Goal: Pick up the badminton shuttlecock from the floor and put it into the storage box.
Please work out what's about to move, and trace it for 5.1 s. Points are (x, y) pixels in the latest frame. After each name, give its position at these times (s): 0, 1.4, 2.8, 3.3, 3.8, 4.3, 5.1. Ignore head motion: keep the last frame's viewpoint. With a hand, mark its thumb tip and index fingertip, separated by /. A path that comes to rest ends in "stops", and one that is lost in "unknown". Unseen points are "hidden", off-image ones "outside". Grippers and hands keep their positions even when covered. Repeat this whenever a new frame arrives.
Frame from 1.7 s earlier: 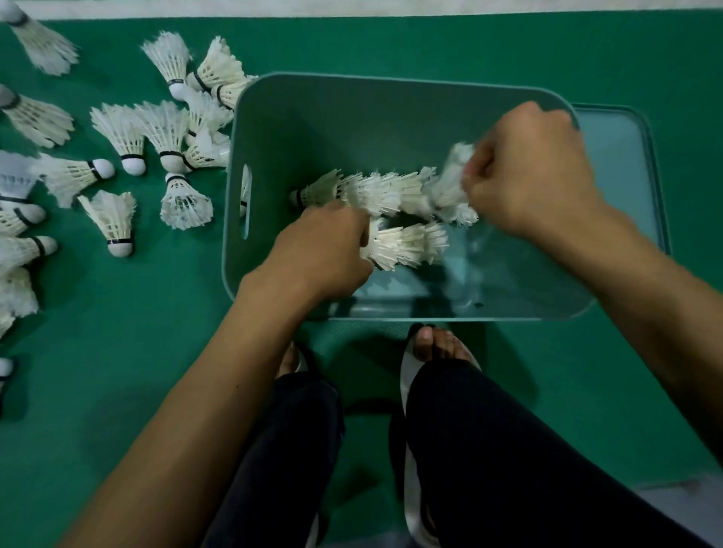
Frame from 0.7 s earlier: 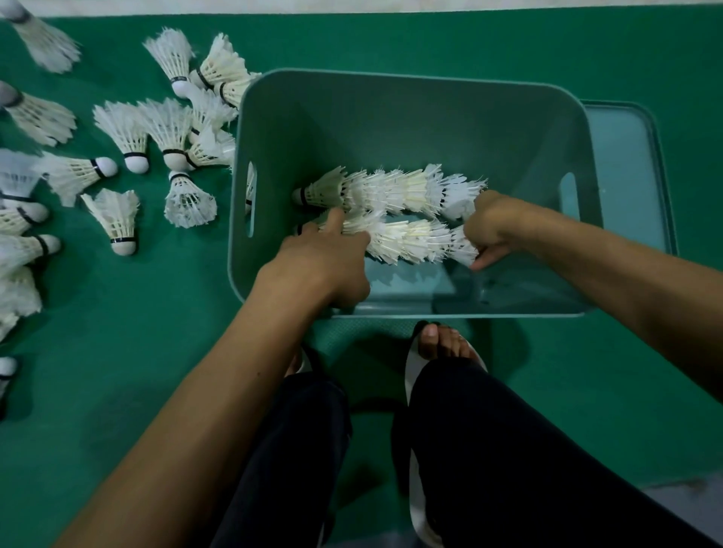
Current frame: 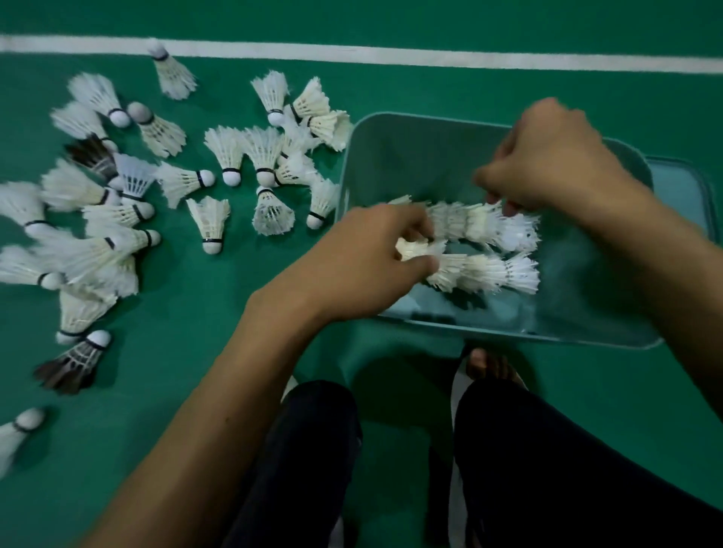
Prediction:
white feather shuttlecock: (210, 223) (274, 240) (570, 239) (573, 245) (577, 251) (567, 248) (561, 246)
white feather shuttlecock: (263, 154) (229, 142) (452, 269) (483, 288) (476, 282) (507, 173) (519, 194)
white feather shuttlecock: (271, 212) (262, 143) (461, 292) (489, 313) (489, 299) (531, 196) (538, 207)
left hand: (438, 256)/(436, 235) (253, 154)/(243, 181) (449, 329)/(417, 305) (468, 338)/(450, 326) (463, 326)/(441, 309) (527, 231)/(490, 234) (524, 237)/(497, 239)
right hand: (492, 174)/(495, 181) (235, 277)/(253, 227) (561, 234)/(560, 221) (577, 231)/(563, 218) (586, 223)/(579, 230) (576, 229)/(580, 223) (589, 228)/(576, 225)

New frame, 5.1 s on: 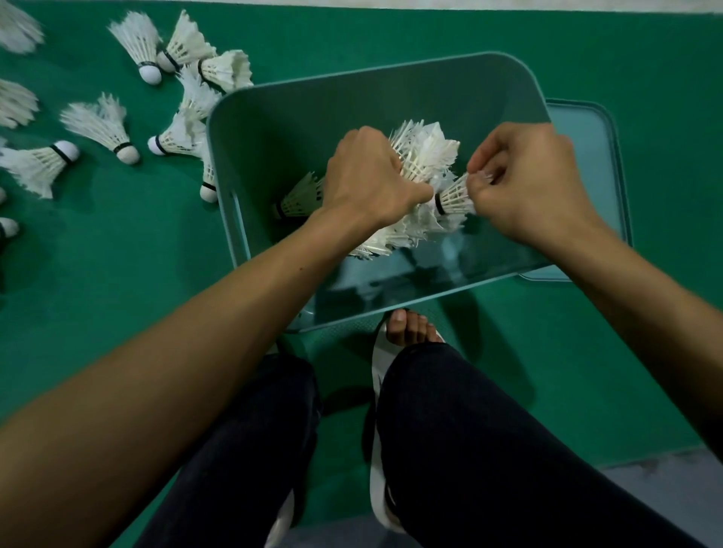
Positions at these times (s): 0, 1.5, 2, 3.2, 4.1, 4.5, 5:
white feather shuttlecock: (458, 197) (437, 209) stops
white feather shuttlecock: (407, 141) (382, 247) (348, 199) (310, 289) stops
white feather shuttlecock: (433, 156) (392, 271) (383, 218) (384, 229) (378, 271) (351, 277) (360, 257)
left hand: (421, 190)/(387, 194) (370, 295)/(352, 277) (385, 266)/(347, 265) (334, 240)/(357, 248) (306, 221)/(327, 200) (299, 208)/(317, 195) (293, 233)/(324, 215)
right hand: (481, 174)/(468, 172) (448, 243)/(404, 245) (367, 192)/(398, 205) (379, 224)/(403, 222) (380, 264)/(396, 262) (360, 274)/(366, 272) (381, 251)/(377, 255)

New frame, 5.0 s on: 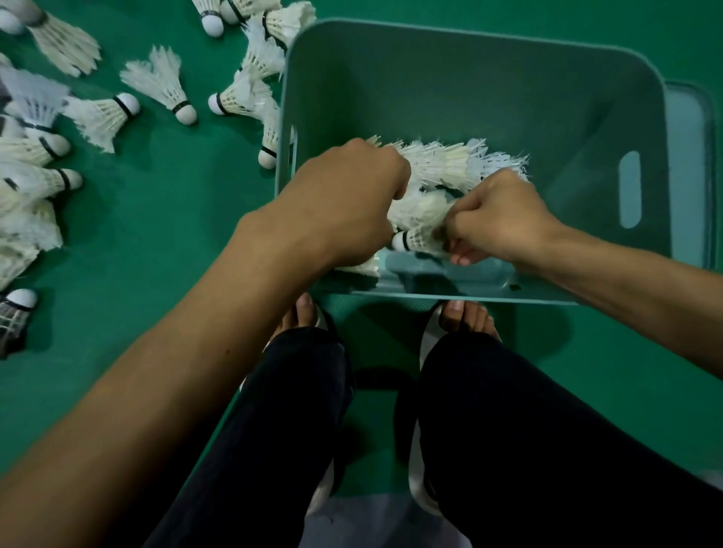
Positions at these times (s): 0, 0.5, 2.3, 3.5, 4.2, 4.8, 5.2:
white feather shuttlecock: (421, 238) (438, 261) (390, 261) (390, 261) hidden hidden hidden
white feather shuttlecock: (261, 53) (261, 53) (261, 53) hidden (407, 261) (420, 266) (420, 266)
white feather shuttlecock: (270, 138) (270, 138) (288, 136) hidden (434, 156) (469, 213) (461, 266)
white feather shuttlecock: (238, 97) (238, 97) (238, 92) hidden (391, 110) (425, 164) (408, 187)
left hand: (366, 208)/(398, 191) (383, 223)/(398, 223) (280, 156)/(265, 153) unknown
right hand: (448, 235)/(444, 238) (459, 256)/(460, 266) outside/(249, 21) unknown

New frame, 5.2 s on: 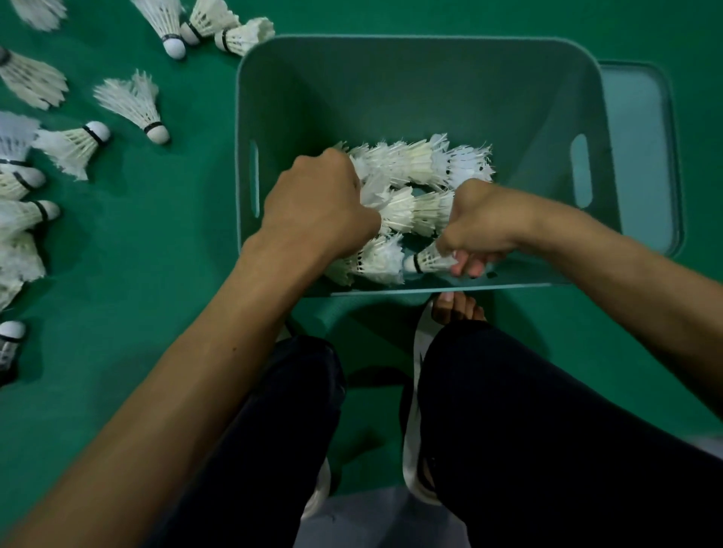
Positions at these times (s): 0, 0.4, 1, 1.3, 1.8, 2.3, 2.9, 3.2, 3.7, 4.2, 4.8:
white feather shuttlecock: (430, 260) (394, 257) (393, 263) (393, 263) hidden hidden hidden hidden hidden hidden hidden
white feather shuttlecock: (371, 189) (370, 182) (428, 205) (456, 238) (419, 255) stops
white feather shuttlecock: (245, 36) (245, 36) (245, 36) (245, 36) (245, 36) (245, 36) (245, 36) (230, 29) (234, 30) outside (441, 79)
white feather shuttlecock: (164, 23) (164, 23) (164, 23) (164, 23) (164, 23) (164, 23) (164, 23) (164, 23) (168, 19) outside (368, 47)
white feather shuttlecock: (133, 105) (133, 105) (133, 105) (133, 105) (133, 105) (133, 105) (126, 94) (144, 101) (122, 27) outside outside
left hand: (355, 217)/(349, 220) (349, 213)/(345, 204) (405, 221)/(397, 205) (357, 234)/(365, 239) (318, 272)/(337, 289) (344, 245)/(370, 262) (186, 125)/(178, 111) (189, 131)/(168, 103) (180, 28)/(149, 39) outside/(168, 8) (363, 71)/(328, 55)
right hand: (444, 247)/(454, 254) (394, 260)/(406, 268) (426, 206)/(441, 207) (464, 224)/(479, 236) (436, 252)/(440, 258) (430, 253)/(459, 247) outside/(236, 5) (258, 21)/(228, 37) (250, 32)/(255, 26) outside (493, 75)/(488, 23)

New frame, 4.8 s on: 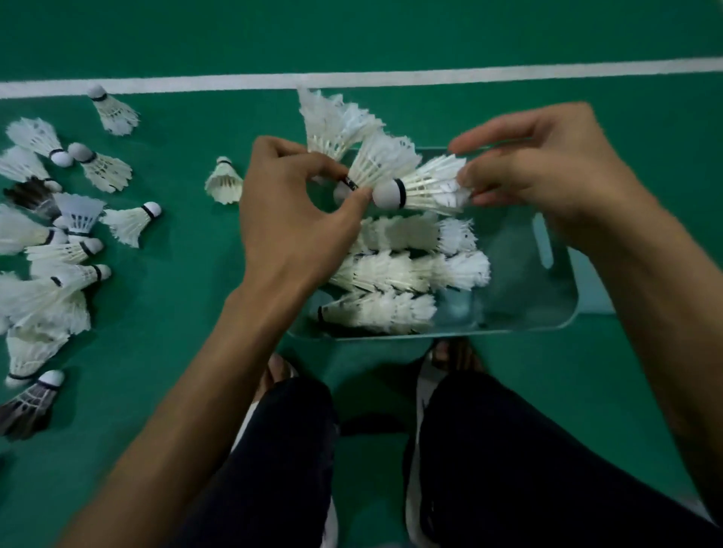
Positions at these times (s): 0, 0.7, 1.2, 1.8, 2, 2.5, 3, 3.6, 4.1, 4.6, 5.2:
white feather shuttlecock: (427, 188) (448, 315) (434, 313) (439, 313) (439, 313) hidden hidden hidden hidden hidden hidden
white feather shuttlecock: (376, 164) (395, 268) (401, 272) (445, 278) (475, 300) (457, 309) (450, 316) (453, 311) (453, 311) hidden hidden
white feather shuttlecock: (332, 124) (377, 228) (383, 234) (418, 239) (402, 250) (376, 257) (376, 260) (423, 270) (477, 302) (473, 293) (461, 301)
left hand: (373, 183)/(349, 172) (381, 276)/(377, 266) (383, 279)/(381, 274) (439, 289)/(422, 277) (416, 299)/(394, 296) (366, 286)/(355, 285) (357, 281)/(352, 273) (412, 278)/(403, 258) (406, 311)/(410, 291) (389, 299)/(387, 285) (440, 315)/(444, 278)
right hand: (462, 184)/(456, 152) (463, 305)/(450, 294) (453, 323)/(446, 310) (449, 276)/(478, 280) (480, 285)/(488, 282) (468, 302)/(465, 303) (465, 315)/(462, 318) (432, 251)/(460, 266) (473, 281)/(471, 265) (477, 297)/(489, 299) (477, 291)/(495, 304)

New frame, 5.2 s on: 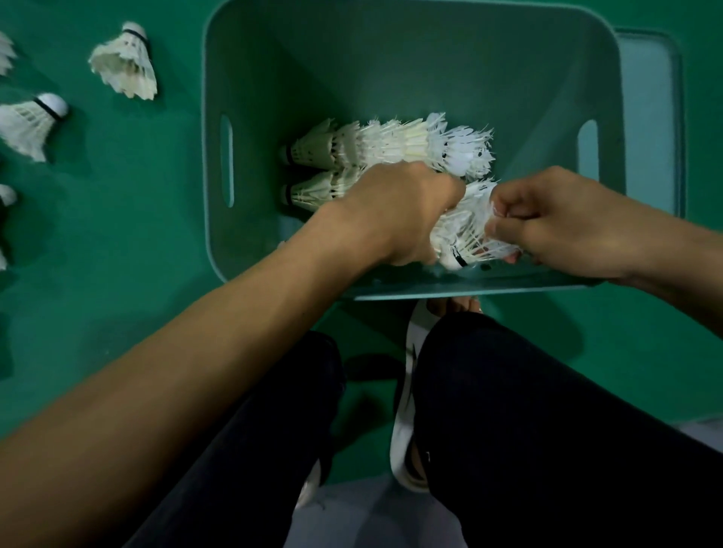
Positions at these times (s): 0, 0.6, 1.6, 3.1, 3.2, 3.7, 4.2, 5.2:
white feather shuttlecock: (469, 237) (480, 238) (475, 250) hidden hidden hidden (472, 240) (472, 240)
white feather shuttlecock: hidden hidden hidden outside outside outside outside (301, 65)
white feather shuttlecock: hidden hidden hidden outside outside outside (34, 106) (314, 143)
left hand: (437, 253)/(445, 204) (435, 270)/(447, 216) (353, 256)/(349, 265) outside outside outside outside outside/(274, 20)
right hand: (488, 224)/(511, 241) (478, 228)/(484, 237) (457, 224)/(492, 226) outside outside outside (13, 92)/outside (335, 115)/(324, 117)

